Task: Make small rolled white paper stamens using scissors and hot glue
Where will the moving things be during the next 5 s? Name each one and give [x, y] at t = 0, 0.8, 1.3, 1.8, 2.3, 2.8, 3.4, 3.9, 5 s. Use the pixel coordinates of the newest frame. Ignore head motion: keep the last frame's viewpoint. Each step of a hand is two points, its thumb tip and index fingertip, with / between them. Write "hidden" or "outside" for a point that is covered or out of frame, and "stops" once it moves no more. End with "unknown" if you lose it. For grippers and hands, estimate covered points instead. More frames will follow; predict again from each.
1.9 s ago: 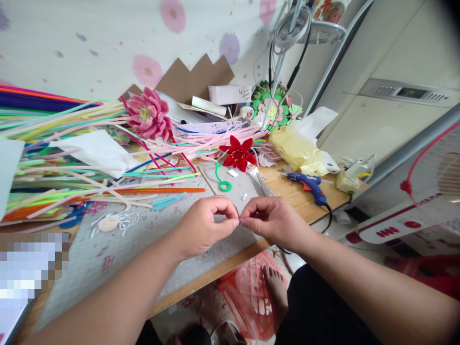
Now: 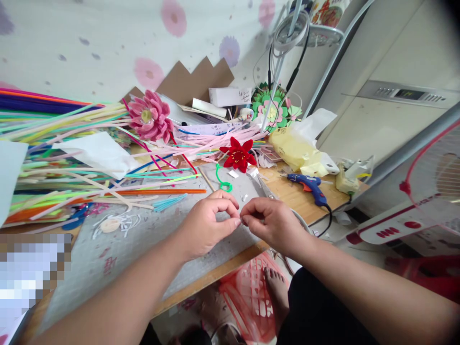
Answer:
small white paper piece: [240, 218] [242, 219] [241, 216] [240, 217] [241, 219] [239, 214] [239, 216] [239, 217] [232, 207]
left hand: [239, 220]/[238, 226] [239, 218]/[241, 222] [239, 217]/[237, 224] [239, 217]/[237, 222] [238, 221]/[237, 227] [239, 217]/[235, 224] [240, 217]/[235, 225] [237, 218]/[233, 225] [232, 207]/[226, 215]
right hand: [245, 219]/[241, 223] [242, 218]/[246, 221] [249, 212]/[243, 219] [242, 217]/[243, 220] [245, 217]/[243, 222] [249, 208]/[244, 215] [242, 214]/[245, 219] [239, 215]/[242, 217] [264, 204]/[263, 210]

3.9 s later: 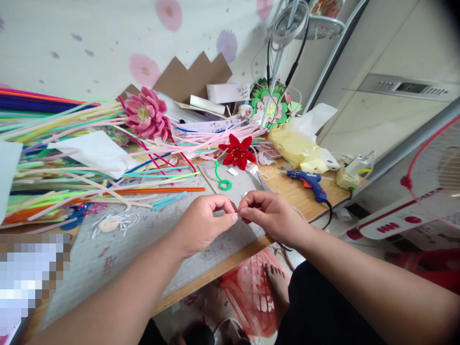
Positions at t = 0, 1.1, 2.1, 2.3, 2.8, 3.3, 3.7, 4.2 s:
small white paper piece: [239, 215] [231, 204] [228, 195] [225, 194] [223, 197] [226, 198] [228, 200] [229, 201]
blue hot glue gun: [308, 179] [308, 179] [308, 179] [325, 171] [287, 219] [286, 216] stops
left hand: [236, 215]/[233, 222] [231, 205]/[225, 213] [228, 196]/[225, 210] [226, 193]/[225, 205] [221, 197]/[223, 207] [226, 199]/[225, 211] stops
right hand: [238, 213]/[241, 215] [263, 201]/[262, 207] [311, 191]/[315, 190] [318, 188]/[322, 187] [266, 234]/[270, 236] [269, 229]/[273, 230] [272, 229]/[278, 231] [272, 227]/[282, 230]

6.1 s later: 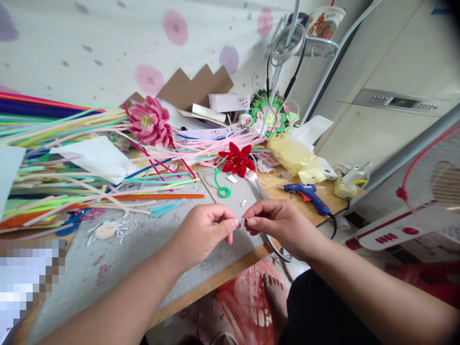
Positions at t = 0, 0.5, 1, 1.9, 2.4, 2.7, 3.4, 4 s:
small white paper piece: [239, 224] [241, 225] [241, 225] [240, 226] [240, 230] [240, 231] [238, 223] [223, 203]
large silver scissors: [262, 195] [262, 195] [262, 195] [262, 195] [262, 195] [262, 195] [262, 195] [271, 209]
left hand: [236, 222]/[234, 236] [239, 226]/[236, 242] [238, 225]/[234, 242] [238, 227]/[236, 243] [238, 230]/[235, 250] [238, 231]/[237, 248] [236, 221]/[235, 237] [224, 203]/[224, 213]
right hand: [244, 224]/[244, 224] [241, 226]/[244, 228] [248, 214]/[246, 226] [248, 207]/[248, 214] [240, 228]/[244, 227] [236, 228]/[243, 227] [256, 206]/[257, 208] [279, 232]/[275, 209]

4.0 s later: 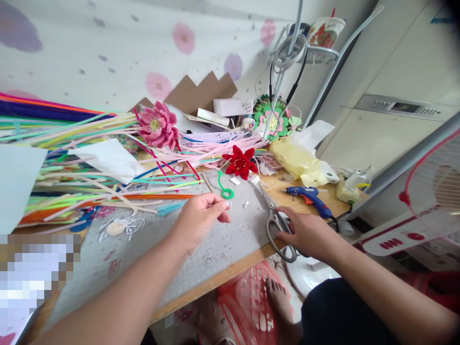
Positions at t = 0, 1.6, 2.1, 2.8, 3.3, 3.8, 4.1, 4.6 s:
small white paper piece: [228, 203] [215, 200] [216, 198] [182, 197] [110, 212] [184, 202] [217, 197] [213, 199]
large silver scissors: [273, 211] hidden hidden [262, 249] [282, 217] [279, 210] stops
thin white paper sliver: hidden [214, 214] [214, 215] [181, 219] [197, 218] [212, 218] [212, 218] hidden
left hand: [228, 203]/[229, 213] [217, 197]/[212, 205] [217, 196]/[214, 203] [187, 189]/[178, 195] [119, 216]/[107, 224] [158, 202]/[157, 206] [218, 197]/[217, 204] [213, 199]/[212, 207]

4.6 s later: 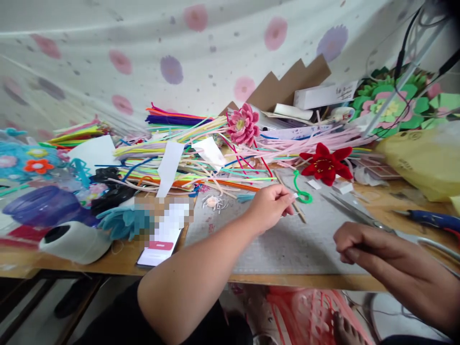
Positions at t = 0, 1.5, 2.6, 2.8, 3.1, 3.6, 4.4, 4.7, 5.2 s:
small white paper piece: [295, 196] [284, 183] [293, 187] [291, 187] [292, 188] [297, 195] [302, 199] [290, 197] [305, 196]
thin white paper sliver: hidden [289, 206] [299, 197] [301, 200] [302, 199] [305, 202] [309, 204] [312, 205] [317, 205]
left hand: [296, 196]/[293, 203] [289, 185]/[286, 190] [297, 190]/[296, 194] [294, 191]/[294, 195] [297, 192]/[294, 197] [300, 198]/[299, 203] [306, 204]/[302, 208] [290, 201]/[286, 205] [310, 201]/[307, 202]
right hand: [343, 245]/[344, 257] [299, 205]/[295, 208] [297, 202]/[304, 195] [299, 207]/[304, 199] [307, 209]/[305, 202] [304, 209]/[305, 213] [306, 210]/[307, 213] [318, 212]/[321, 215] [313, 206]/[316, 210]

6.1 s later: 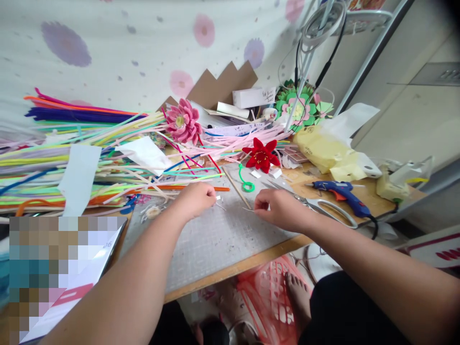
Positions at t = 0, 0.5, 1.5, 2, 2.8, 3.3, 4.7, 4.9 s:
small white paper piece: [218, 197] [223, 196] [240, 191] [246, 194] [245, 196] [246, 200] [239, 187] [237, 187]
blue hot glue gun: [340, 192] [340, 192] [340, 189] [340, 188] [317, 202] [306, 217] hidden [339, 188]
left hand: [214, 201]/[215, 204] [221, 200]/[220, 204] [241, 193]/[238, 201] [246, 196]/[243, 204] [244, 198]/[241, 207] [242, 201]/[241, 211] [239, 190]/[237, 199] [236, 188]/[234, 198]
right hand: [258, 210]/[257, 214] [258, 209]/[248, 211] [308, 176]/[304, 177] [349, 200]/[349, 200] [303, 224]/[300, 213] [296, 231]/[292, 229] unknown

